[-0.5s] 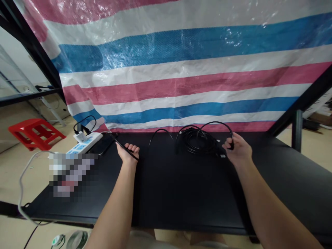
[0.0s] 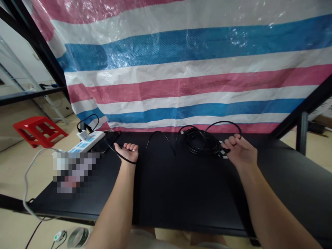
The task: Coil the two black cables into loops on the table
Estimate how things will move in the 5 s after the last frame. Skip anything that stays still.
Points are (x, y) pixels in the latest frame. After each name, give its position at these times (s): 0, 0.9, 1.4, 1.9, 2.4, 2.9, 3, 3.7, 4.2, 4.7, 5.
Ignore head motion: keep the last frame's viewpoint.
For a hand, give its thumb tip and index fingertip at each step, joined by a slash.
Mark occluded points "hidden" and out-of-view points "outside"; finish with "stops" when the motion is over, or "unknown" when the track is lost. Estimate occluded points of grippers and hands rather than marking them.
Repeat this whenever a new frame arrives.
black cable: (175, 140) (176, 134) (180, 134) (189, 136) (178, 145) (170, 147) (171, 147) (172, 146) (169, 149) (165, 152) (164, 149)
left hand: (112, 144)/(123, 149) (131, 133)/(136, 140) (143, 137)/(143, 139) (146, 135)/(145, 145) (159, 141)/(156, 152) (153, 140)/(156, 148) (155, 140)/(156, 147) (159, 142)/(156, 138) (156, 149)/(159, 144) (154, 150)/(160, 149) (168, 163)/(170, 163)
right hand: (234, 135)/(236, 139) (212, 127)/(214, 134) (193, 137)/(203, 138) (204, 130)/(210, 143) (199, 130)/(197, 148) (183, 139)/(181, 148) (184, 136)/(185, 149) (180, 139)/(181, 152) (177, 151)/(179, 148) (168, 164)/(169, 153) (169, 162)/(169, 152)

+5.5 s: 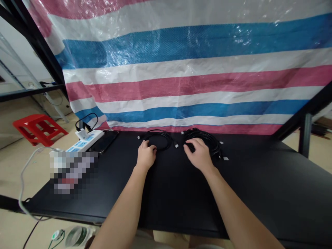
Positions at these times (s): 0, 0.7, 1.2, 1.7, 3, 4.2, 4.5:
black cable: hidden (201, 143) (200, 143) (204, 140) (183, 137) (180, 138) (180, 138)
left hand: (154, 150)/(158, 149) (157, 151)/(160, 149) (158, 153)/(157, 142) (160, 152)/(157, 142) (145, 140)/(146, 145) (134, 138)/(135, 143) (131, 139)/(133, 142)
right hand: (186, 144)/(183, 144) (215, 143)/(216, 144) (215, 146)/(216, 147) (221, 134)/(226, 139) (216, 143)/(213, 139) (213, 145)/(212, 146) (217, 139)/(217, 140)

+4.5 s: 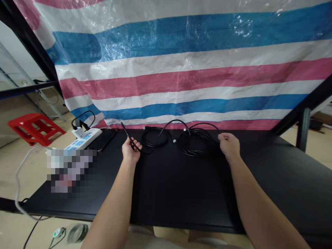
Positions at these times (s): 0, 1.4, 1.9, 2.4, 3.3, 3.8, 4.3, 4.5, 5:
black cable: (179, 135) (183, 133) (192, 130) (179, 134) (185, 139) (173, 144) (174, 147) (174, 147) (171, 150)
left hand: (129, 137)/(131, 140) (128, 132)/(130, 138) (141, 132)/(142, 140) (152, 138)/(153, 141) (174, 144)/(171, 151) (160, 139)/(162, 141) (157, 141)/(161, 142) (163, 139)/(160, 141) (161, 144)/(158, 140)
right hand: (216, 135)/(215, 136) (215, 130)/(218, 135) (200, 132)/(213, 135) (192, 149)/(194, 148) (209, 132)/(203, 148) (181, 137)/(185, 146) (187, 134)/(182, 143) (185, 134)/(181, 143) (182, 136)/(178, 143)

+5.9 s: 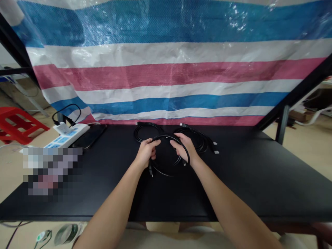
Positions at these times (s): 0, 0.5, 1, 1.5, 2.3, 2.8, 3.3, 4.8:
black cable: (169, 155) (167, 156) (166, 156) (164, 161) (161, 154) (159, 146) (160, 144) (145, 132)
left hand: (161, 140)/(152, 144) (157, 143)/(158, 143) (154, 145)/(158, 138) (151, 149)/(155, 144) (151, 143)/(149, 143) (151, 142)/(151, 141) (154, 140)/(147, 142) (147, 144)/(152, 139)
right hand: (169, 141)/(171, 139) (166, 141)/(173, 146) (170, 135)/(171, 143) (165, 147)/(170, 148) (164, 145)/(168, 148) (165, 143)/(174, 150) (166, 141)/(171, 146) (153, 133)/(156, 129)

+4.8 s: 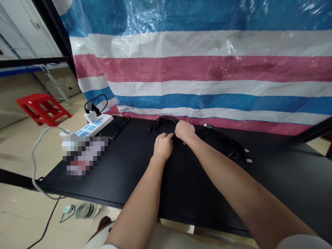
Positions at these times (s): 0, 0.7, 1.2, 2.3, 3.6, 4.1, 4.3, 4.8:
black cable: (168, 128) (170, 129) (171, 130) (176, 128) stops
black cable: hidden hidden hidden (213, 141) (215, 145) (216, 145) (216, 145) (237, 138)
left hand: (170, 140)/(175, 136) (170, 142)/(176, 140) (170, 142)/(177, 141) (174, 139)/(171, 128) (184, 142)/(186, 141) (181, 140)/(185, 141) (181, 140)/(185, 141) (191, 139)/(184, 124)
right hand: (174, 130)/(177, 125) (180, 127)/(178, 127) (205, 133)/(201, 136) (229, 138)/(227, 140) (238, 145)/(234, 141) (237, 146)/(237, 144) (233, 146)/(234, 144) (254, 133)/(245, 130)

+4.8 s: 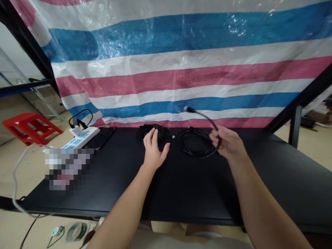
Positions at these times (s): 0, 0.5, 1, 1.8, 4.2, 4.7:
black cable: (201, 137) (185, 138) (172, 134) (175, 133) (174, 147) (172, 149)
left hand: (166, 143)/(159, 130) (153, 132)/(150, 146) (117, 131)/(124, 139) (124, 132)/(128, 137) (80, 98)/(78, 97) unknown
right hand: (211, 131)/(207, 130) (214, 133)/(213, 133) (217, 133)/(220, 136) (215, 124)/(217, 133) (185, 136)/(188, 147) (183, 137)/(187, 148)

